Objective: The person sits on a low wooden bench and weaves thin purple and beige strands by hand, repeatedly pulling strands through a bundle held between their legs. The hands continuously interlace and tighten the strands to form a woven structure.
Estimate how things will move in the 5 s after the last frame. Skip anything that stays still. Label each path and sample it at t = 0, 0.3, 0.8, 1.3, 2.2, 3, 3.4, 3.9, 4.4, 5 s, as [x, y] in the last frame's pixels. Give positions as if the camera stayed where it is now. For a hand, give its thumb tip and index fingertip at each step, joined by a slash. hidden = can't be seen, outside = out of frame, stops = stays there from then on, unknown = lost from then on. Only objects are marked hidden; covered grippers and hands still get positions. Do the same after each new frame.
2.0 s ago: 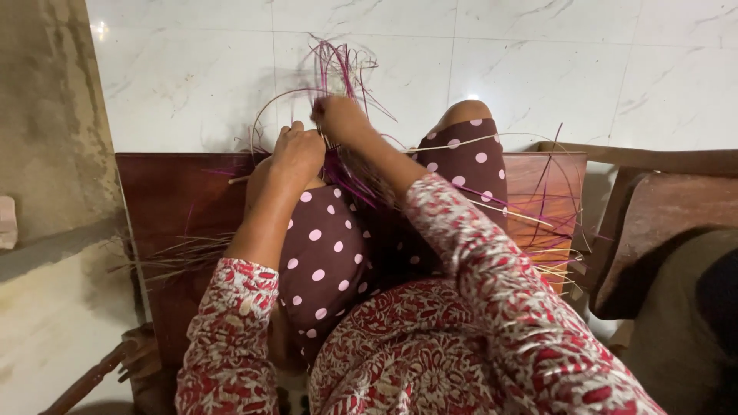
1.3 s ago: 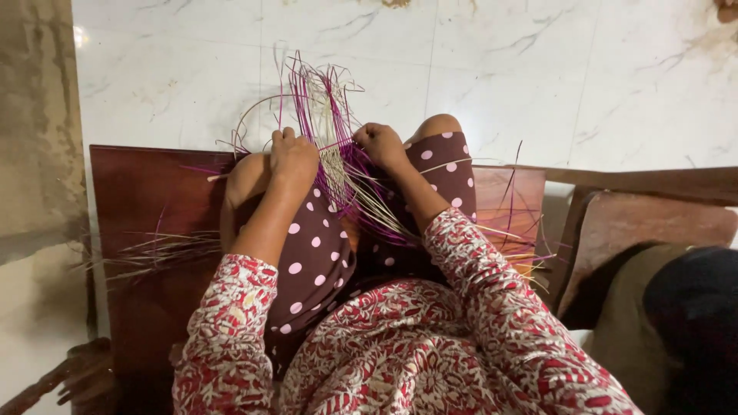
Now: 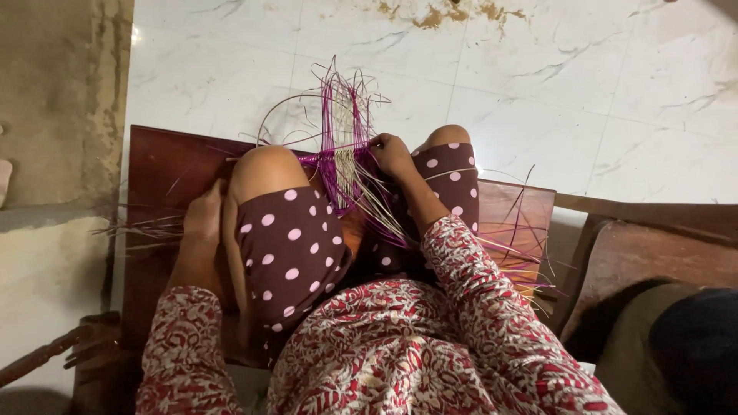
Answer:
purple and beige woven strand bundle: [344, 161] [344, 162] [341, 159] [342, 157] [334, 154] [336, 150] [336, 148] [336, 150] [331, 145] [335, 140]
single thin weaving strand: hidden [173, 210] [271, 103] [306, 119] [292, 97] [310, 111] hidden hidden hidden hidden
left hand: [225, 200]/[222, 177] [200, 215]/[208, 209] [261, 127]/[274, 126] [318, 152]/[319, 146] [300, 116]/[297, 118] [310, 135]/[308, 126] [303, 119]/[303, 124] [312, 142]/[319, 143] [306, 141]/[316, 141] [308, 146]/[308, 144]
right hand: [370, 150]/[369, 146] [369, 151]/[367, 146] [367, 149]/[365, 143] [366, 149]/[365, 142] [366, 130]/[368, 120] [316, 111]/[318, 109] [313, 142]/[314, 136] [304, 158]/[324, 161] [315, 151]/[320, 149] [311, 136]/[322, 139]

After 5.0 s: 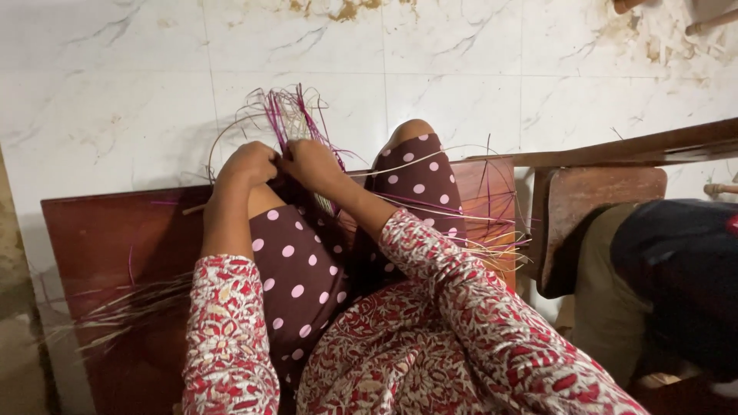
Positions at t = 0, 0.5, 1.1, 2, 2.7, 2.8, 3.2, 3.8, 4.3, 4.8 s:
left hand: [275, 172]/[272, 170] [279, 172]/[275, 169] [279, 168]/[274, 168] [278, 173]/[279, 171] [283, 171]/[279, 172] [276, 171]/[275, 171] [281, 169]/[274, 170] [280, 175]/[276, 170] [282, 170]/[278, 162] [288, 165]/[278, 166]
right hand: [280, 162]/[291, 162] [280, 162]/[286, 156] [280, 155]/[286, 151] [281, 151]/[286, 162] [286, 168]/[290, 163] [278, 192]/[285, 189] [292, 178]/[298, 176] [289, 184]/[297, 180] [288, 190]/[298, 188] [270, 151]/[274, 155]

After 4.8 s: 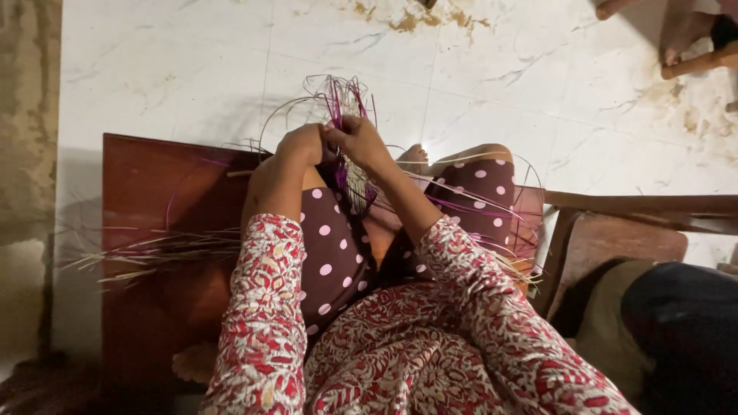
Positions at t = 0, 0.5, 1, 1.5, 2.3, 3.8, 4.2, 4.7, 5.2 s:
purple and beige woven strand bundle: [351, 159] [351, 157] [345, 154] [351, 153] [350, 152] [355, 144] [353, 149] stops
right hand: [323, 133]/[325, 138] [315, 175]/[322, 174] [327, 166]/[337, 162] [336, 158]/[336, 165] [329, 164]/[340, 163] [333, 131]/[335, 136] [344, 151]/[352, 153] [338, 163]/[350, 166] [348, 164]/[359, 171]

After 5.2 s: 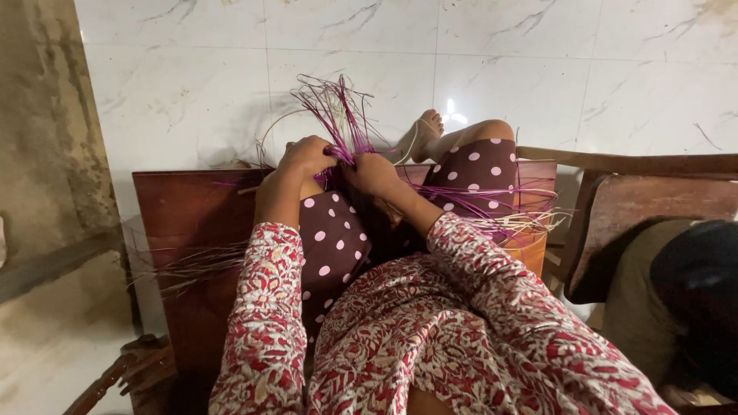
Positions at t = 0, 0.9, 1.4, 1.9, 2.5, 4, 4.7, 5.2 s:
right hand: [344, 169]/[357, 172] [337, 169]/[348, 170] [330, 184]/[339, 184] [339, 165]/[353, 173] [331, 166]/[342, 163] [351, 165]/[352, 159] [346, 142]/[351, 136] [358, 162]/[359, 160]

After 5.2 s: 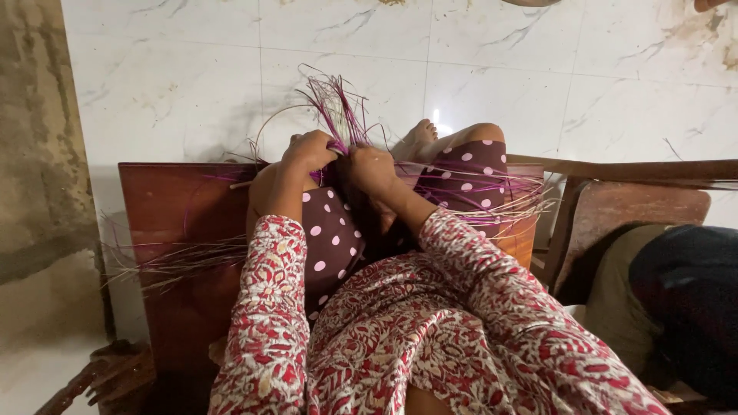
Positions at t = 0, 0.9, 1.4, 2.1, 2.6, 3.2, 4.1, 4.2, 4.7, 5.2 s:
right hand: [354, 161]/[354, 160] [340, 145]/[348, 140] [334, 150]/[344, 137] [339, 167]/[347, 164] [345, 146]/[351, 152] [347, 149]/[352, 143] [352, 157]/[353, 155] stops

